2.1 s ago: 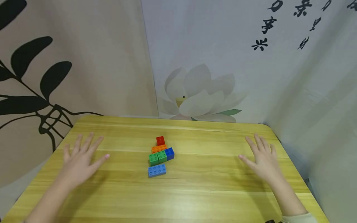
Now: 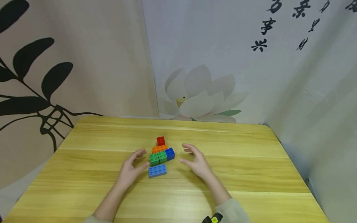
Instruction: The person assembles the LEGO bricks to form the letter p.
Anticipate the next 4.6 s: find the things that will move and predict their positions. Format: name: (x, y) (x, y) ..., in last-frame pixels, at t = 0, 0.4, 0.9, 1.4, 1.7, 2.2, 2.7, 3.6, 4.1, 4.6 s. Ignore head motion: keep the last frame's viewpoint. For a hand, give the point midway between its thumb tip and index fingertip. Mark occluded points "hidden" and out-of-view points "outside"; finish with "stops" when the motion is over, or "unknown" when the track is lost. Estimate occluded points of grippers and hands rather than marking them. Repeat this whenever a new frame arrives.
dark blue square brick: (170, 154) (170, 154) (170, 154) (170, 154) (171, 153) (176, 156) (182, 158) (195, 168) (198, 171) (198, 172)
green square brick: (154, 160) (154, 160) (154, 160) (154, 159) (152, 158) (152, 156) (158, 156) (173, 161) (183, 164) (190, 163)
left hand: (144, 156) (145, 157) (149, 158) (149, 158) (148, 158) (147, 155) (152, 156) (168, 161) (178, 163) (185, 162)
right hand: (178, 152) (172, 152) (169, 152) (168, 153) (168, 153) (174, 154) (180, 157) (193, 169) (196, 172) (196, 173)

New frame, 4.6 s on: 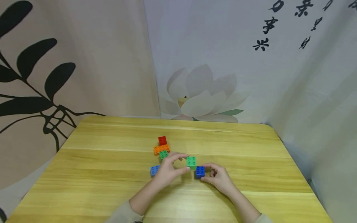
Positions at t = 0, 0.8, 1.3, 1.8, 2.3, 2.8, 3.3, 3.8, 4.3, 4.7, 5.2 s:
green square brick: (191, 163) (200, 164) (202, 167) stops
left hand: (187, 162) (196, 163) (197, 165) (198, 167) (198, 167) (197, 166) (195, 165) (182, 166) (167, 167) (158, 167) (152, 168)

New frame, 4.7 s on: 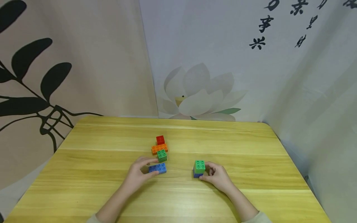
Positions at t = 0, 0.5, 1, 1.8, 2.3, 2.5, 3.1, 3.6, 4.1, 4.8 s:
light blue long brick: (157, 168) (157, 168) (157, 169) (158, 170) (160, 169) (162, 169) (173, 169) (183, 164) (192, 160) (203, 162)
left hand: (156, 167) (150, 167) (150, 170) (150, 170) (152, 170) (154, 170) (164, 170) (175, 165) (184, 161) (195, 162)

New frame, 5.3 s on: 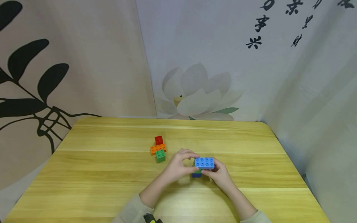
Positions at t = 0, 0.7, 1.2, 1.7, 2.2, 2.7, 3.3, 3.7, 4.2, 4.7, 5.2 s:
left hand: (196, 163) (196, 163) (196, 163) (197, 164) (197, 163) (196, 162) (181, 161) (165, 157) (155, 153) stops
right hand: (199, 166) (198, 166) (198, 166) (198, 166) (198, 166) (199, 166) (202, 164) (206, 163) stops

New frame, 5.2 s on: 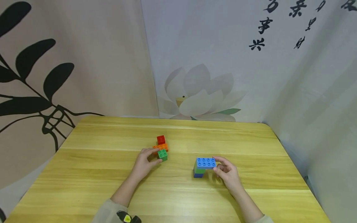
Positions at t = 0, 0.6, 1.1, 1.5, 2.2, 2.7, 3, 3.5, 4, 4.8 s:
green square brick: (162, 155) (163, 155) (164, 155) (167, 154) (175, 154) (179, 149) (184, 150) (198, 158) (202, 159) (205, 160)
left hand: (158, 155) (158, 154) (159, 154) (162, 153) (170, 153) (176, 148) (180, 150) (192, 156) (197, 156) (199, 158)

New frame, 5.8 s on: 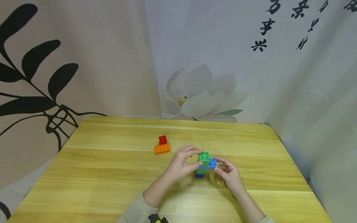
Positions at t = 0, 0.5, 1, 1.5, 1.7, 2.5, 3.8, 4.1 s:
left hand: (200, 157) (200, 157) (189, 150) (172, 140) (167, 138) (159, 138) (157, 138) (156, 137)

